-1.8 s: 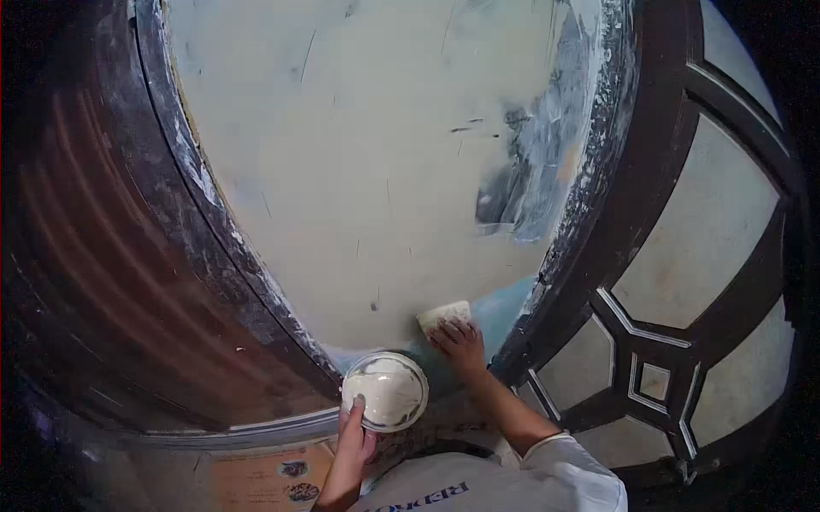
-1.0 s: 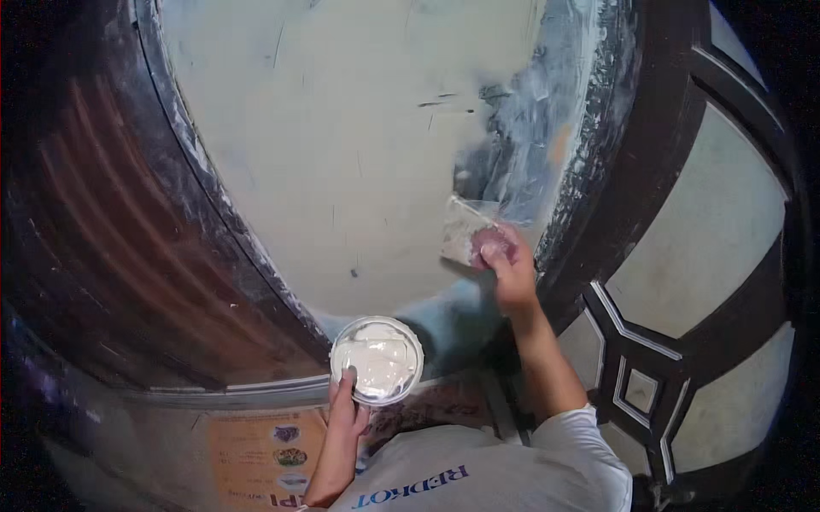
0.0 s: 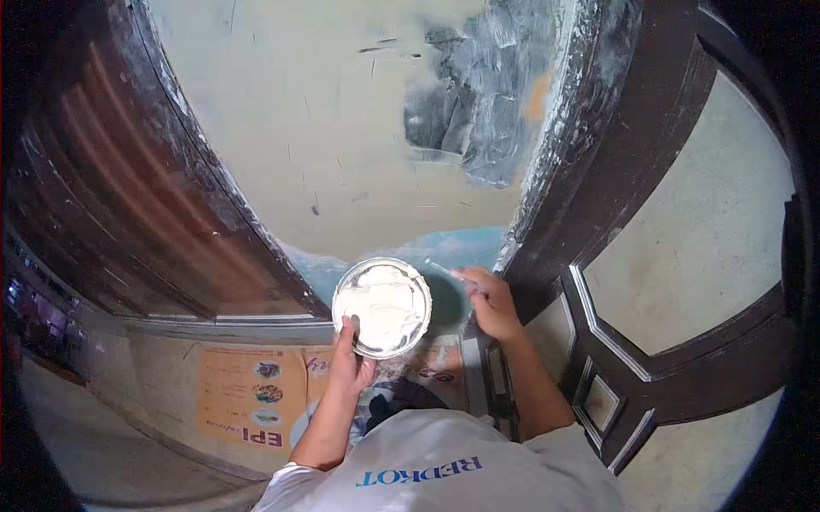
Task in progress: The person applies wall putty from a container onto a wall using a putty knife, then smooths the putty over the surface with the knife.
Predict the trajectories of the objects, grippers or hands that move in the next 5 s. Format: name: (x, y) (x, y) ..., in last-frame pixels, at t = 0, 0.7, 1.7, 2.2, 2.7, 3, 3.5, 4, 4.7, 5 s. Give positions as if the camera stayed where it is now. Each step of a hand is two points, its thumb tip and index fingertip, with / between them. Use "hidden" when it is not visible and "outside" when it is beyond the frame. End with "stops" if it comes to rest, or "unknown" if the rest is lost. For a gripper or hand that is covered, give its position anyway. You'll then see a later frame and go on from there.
round container of white putty: (382, 307) (374, 308) (399, 329) (404, 329) (381, 287) (369, 270) (351, 268) (347, 271) (347, 274) (346, 278)
pink putty knife: (455, 276) (474, 284) (443, 302) (431, 291) (431, 232) (444, 212) (487, 51) (496, 78) (474, 91) (468, 145)
left hand: (343, 316)/(361, 303) (344, 325)/(343, 311) (396, 348)/(376, 312) (378, 320)/(380, 307) (342, 285)/(356, 272) (325, 271)/(348, 260) (308, 269)/(334, 260) (306, 272)/(329, 263) stops
right hand: (468, 289)/(454, 274) (488, 291)/(476, 271) (451, 301)/(443, 282) (442, 282)/(434, 271) (449, 235)/(443, 219) (467, 214)/(465, 188) (486, 91)/(472, 57) (495, 114)/(484, 79) (466, 126)/(461, 98) (454, 173)/(449, 150)

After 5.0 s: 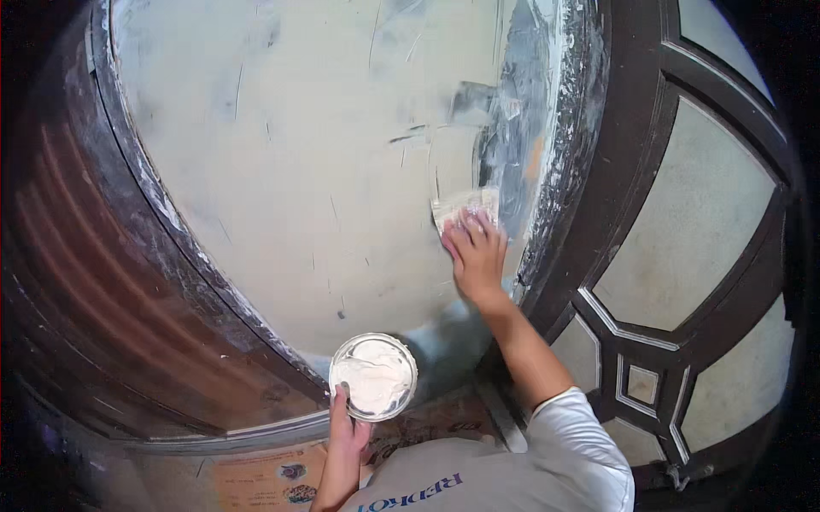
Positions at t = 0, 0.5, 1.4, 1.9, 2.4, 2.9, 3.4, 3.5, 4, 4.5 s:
round container of white putty: (373, 376) (365, 376) (343, 382) (340, 386) (338, 387) (332, 390) (283, 376) (291, 377) (332, 360) (367, 359)
pink putty knife: (465, 215) (469, 118) (440, 284) (444, 263) (418, 247) (488, 279) (345, 333) (363, 329) (378, 322) (438, 300)
left hand: (335, 384)/(350, 370) (329, 382)/(344, 369) (307, 386)/(325, 374) (304, 391)/(322, 379) (303, 391)/(318, 378) (301, 397)/(315, 383) (249, 386)/(265, 371) (256, 388)/(272, 371) (298, 370)/(311, 355) (332, 369)/(348, 355)
right hand: (456, 247)/(449, 225) (474, 161)/(458, 121) (437, 301)/(428, 285) (436, 295)/(428, 270) (410, 279)/(398, 257) (475, 294)/(486, 272) (354, 351)/(351, 332) (371, 336)/(369, 322) (396, 331)/(391, 317) (455, 302)/(447, 296)

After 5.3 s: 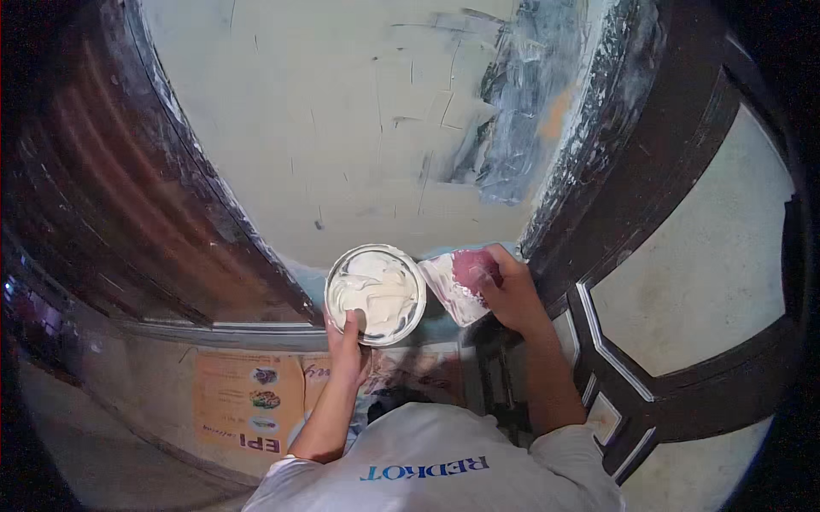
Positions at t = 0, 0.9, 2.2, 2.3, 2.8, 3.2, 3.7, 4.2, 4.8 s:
round container of white putty: (375, 294) (400, 308) (394, 325) (389, 323) (386, 326) (391, 325) (385, 324) (375, 323) (359, 327)
pink putty knife: (459, 283) (432, 274) (472, 253) (499, 222) (489, 216) (487, 188) (475, 183) (476, 189) (451, 255)
left hand: (350, 309)/(338, 291) (394, 326)/(371, 300) (368, 321)/(370, 307) (363, 322)/(365, 307) (359, 322)/(360, 310) (362, 320)/(363, 307) (358, 320)/(361, 307) (347, 319)/(352, 309) (334, 318)/(340, 308)
right hand: (476, 272)/(479, 255) (445, 271)/(445, 259) (496, 243)/(487, 236) (518, 227)/(515, 213) (476, 233)/(472, 218) (471, 217)/(469, 196) (459, 208)/(453, 192) (474, 219)/(467, 200) (439, 275)/(438, 260)

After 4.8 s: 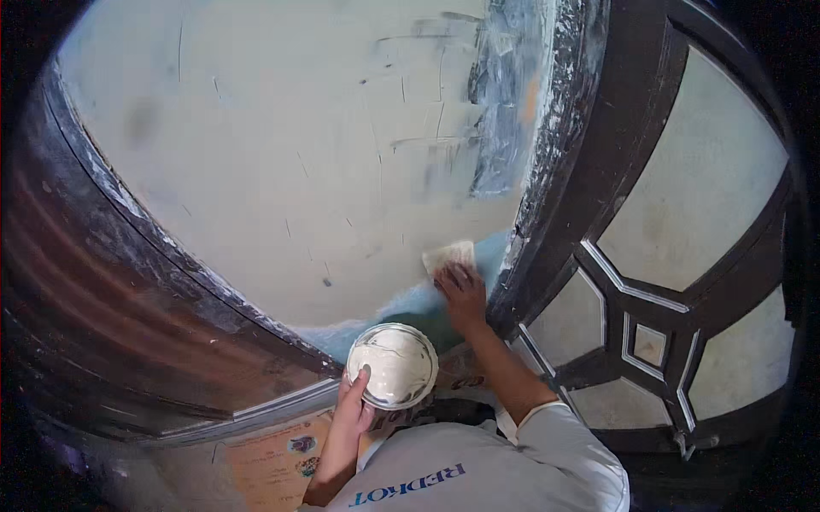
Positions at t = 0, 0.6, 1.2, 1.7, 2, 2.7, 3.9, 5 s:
round container of white putty: (392, 366) (397, 369) (418, 376) (437, 388) (429, 395) (352, 413) (318, 424) (313, 421)
pink putty knife: (450, 262) (474, 228) (495, 251) (501, 266) (500, 237) (365, 286) (358, 290) (323, 222)
left hand: (365, 369)/(363, 356) (367, 374)/(366, 361) (388, 386)/(386, 374) (409, 405)/(406, 393) (404, 412)/(401, 401) (322, 426)/(326, 413) (298, 438)/(295, 422) (287, 433)/(293, 418)
right hand: (444, 286)/(440, 272) (465, 251)/(468, 229) (511, 250)/(503, 243) (512, 267)/(505, 256) (513, 245)/(504, 234) (371, 316)/(369, 285) (370, 311)/(359, 294) (365, 260)/(325, 245)

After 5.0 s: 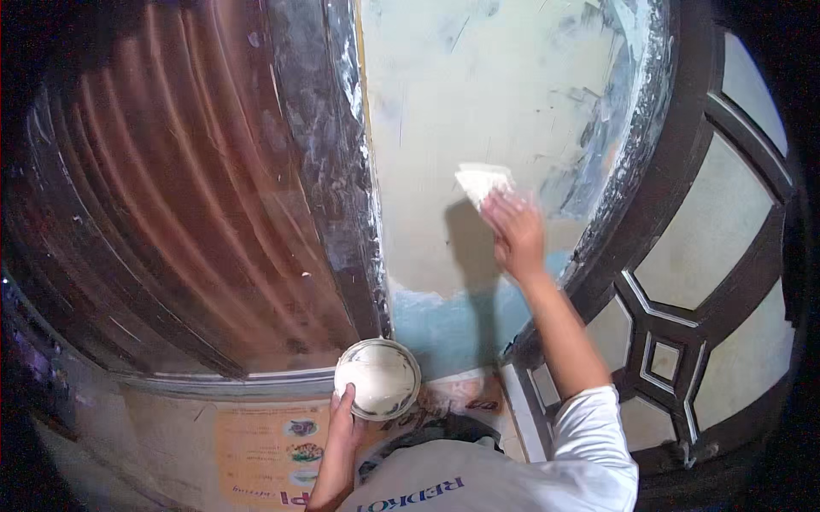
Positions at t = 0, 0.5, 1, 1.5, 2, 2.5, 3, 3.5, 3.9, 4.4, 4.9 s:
round container of white putty: (377, 379) (366, 385) (370, 387) (358, 402) (389, 372) (431, 357) (442, 349) (472, 345) (507, 343) (507, 340) (471, 315)
pink putty knife: (484, 189) (452, 190) (435, 114) (439, 319) (442, 307) (498, 306) (518, 340) (528, 342) (547, 341) (575, 310) (521, 289)
left hand: (347, 386)/(352, 375) (340, 392)/(342, 378) (341, 395)/(348, 382) (330, 412)/(335, 399) (362, 383)/(360, 370) (409, 370)/(400, 353) (435, 370)/(400, 353) (482, 367)/(429, 353) (514, 356)/(473, 341) (503, 350)/(476, 338) (464, 324)/(443, 312)
right hand: (501, 227)/(486, 204) (448, 225)/(437, 201) (447, 158)/(427, 134) (436, 328)/(424, 318) (459, 310)/(452, 293) (514, 311)/(507, 294) (534, 320)/(518, 306) (538, 325)/(522, 314) (553, 327)/(537, 319) (577, 298)/(566, 289) (527, 315)/(509, 306)

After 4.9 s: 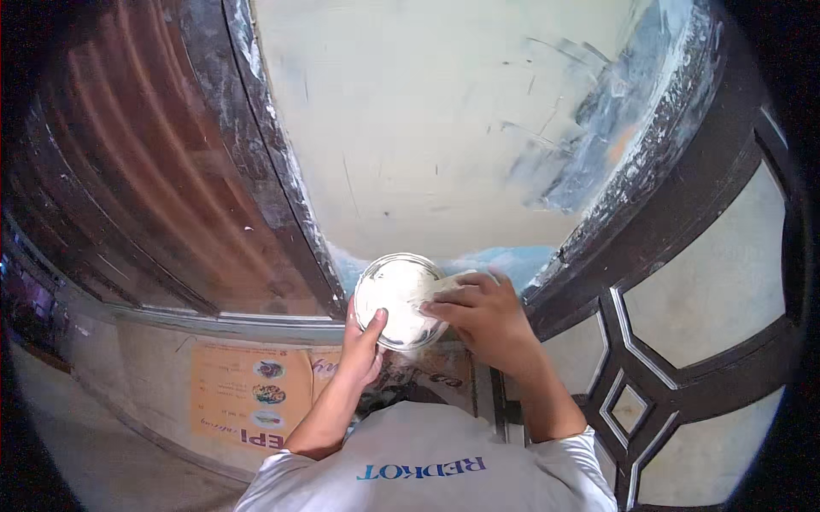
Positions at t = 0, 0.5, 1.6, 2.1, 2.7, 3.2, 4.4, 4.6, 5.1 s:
round container of white putty: (401, 301) (370, 280) (422, 281) (421, 290) (418, 292) (419, 294) (419, 293) (417, 298) (389, 298)
pink putty knife: (454, 289) (407, 268) (515, 280) (659, 1) (625, 28) (603, 30) (570, 75) outside (487, 228)
left hand: (386, 310)/(373, 289) (353, 288)/(342, 263) (389, 280)/(404, 269) (389, 291)/(400, 278) (388, 291)/(399, 280) (388, 294)/(399, 282) (389, 289)/(400, 279) (388, 297)/(395, 284) (356, 301)/(364, 287)
right hand: (455, 323)/(430, 308) (450, 288)/(425, 268) (526, 278)/(517, 259) (674, 43)/(669, 9) (642, 64)/(631, 24) (600, 69)/(588, 24) (584, 106)/(576, 82) outside (475, 245)/(472, 226)

